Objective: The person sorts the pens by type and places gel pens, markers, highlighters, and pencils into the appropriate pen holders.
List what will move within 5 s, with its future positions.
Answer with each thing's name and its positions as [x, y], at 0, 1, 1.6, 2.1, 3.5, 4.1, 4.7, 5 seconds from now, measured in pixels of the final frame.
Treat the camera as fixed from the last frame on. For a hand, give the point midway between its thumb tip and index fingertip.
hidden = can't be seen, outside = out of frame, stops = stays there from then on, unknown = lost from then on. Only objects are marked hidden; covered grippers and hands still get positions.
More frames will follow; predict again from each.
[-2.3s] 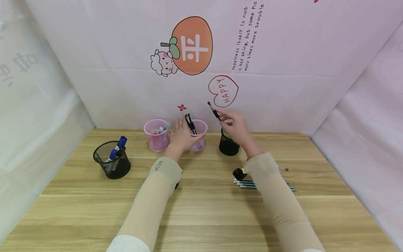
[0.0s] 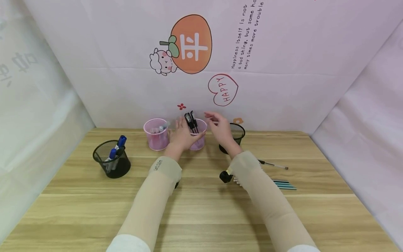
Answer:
right hand: [210, 116] [237, 117] [251, 124] [257, 135] [267, 162] [268, 162] [270, 160] [270, 159]

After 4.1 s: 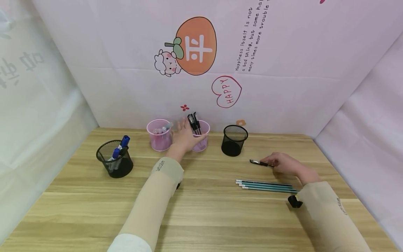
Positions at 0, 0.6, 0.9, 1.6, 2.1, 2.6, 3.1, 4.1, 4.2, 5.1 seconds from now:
black gel pen: [268, 165] [269, 163] [270, 161] [270, 150] [268, 147] [260, 141] [239, 131] [210, 110] [210, 110] [205, 117]
right hand: [271, 165] [272, 162] [273, 161] [273, 150] [272, 146] [262, 140] [243, 130] [214, 110] [214, 110] [210, 117]

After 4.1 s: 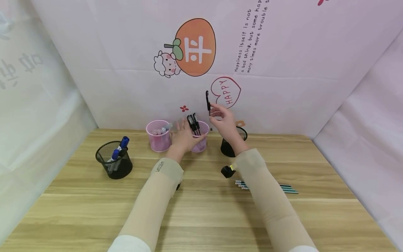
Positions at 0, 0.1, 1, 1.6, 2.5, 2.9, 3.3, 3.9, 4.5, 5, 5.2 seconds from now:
black gel pen: [209, 111] [209, 111] [204, 118] [201, 128] stops
right hand: [214, 110] [213, 110] [209, 118] [206, 121] [214, 121] [221, 122] [232, 130] [247, 146] [256, 170] [257, 179] [258, 180]

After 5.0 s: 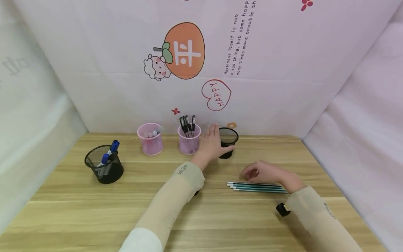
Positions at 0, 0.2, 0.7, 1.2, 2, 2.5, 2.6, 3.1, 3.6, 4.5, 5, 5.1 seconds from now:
black pencil: [255, 184] [255, 184] [255, 184] [255, 182] [255, 181] [255, 181] [255, 181] [255, 179] [255, 175] [256, 142] [246, 118] [245, 115]
right hand: [248, 180] [249, 180] [249, 182] [249, 181] [250, 179] [251, 179] [252, 179] [253, 178] [254, 175] [259, 142] [250, 118] [249, 115]

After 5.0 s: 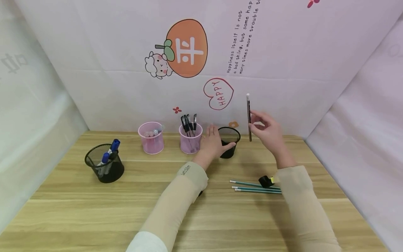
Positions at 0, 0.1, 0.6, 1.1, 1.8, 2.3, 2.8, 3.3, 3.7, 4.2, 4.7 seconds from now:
black pencil: [249, 118] [248, 115] [238, 117] [233, 123] [224, 132] stops
right hand: [253, 118] [251, 115] [242, 116] [238, 121] [236, 123] [239, 125] [242, 130] [247, 143] [249, 155] [250, 170] [252, 181]

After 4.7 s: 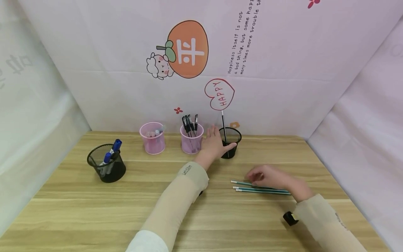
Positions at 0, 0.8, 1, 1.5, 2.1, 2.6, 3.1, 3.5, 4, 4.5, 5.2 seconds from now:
teal pencil: [259, 185] [259, 185] [260, 184] [260, 183] [260, 179] [262, 170] [261, 152] [254, 138] [256, 123] [251, 118] [246, 118]
right hand: [252, 182] [256, 184] [258, 184] [259, 183] [261, 179] [263, 169] [263, 151] [258, 137] [260, 123] [256, 117] [249, 119]

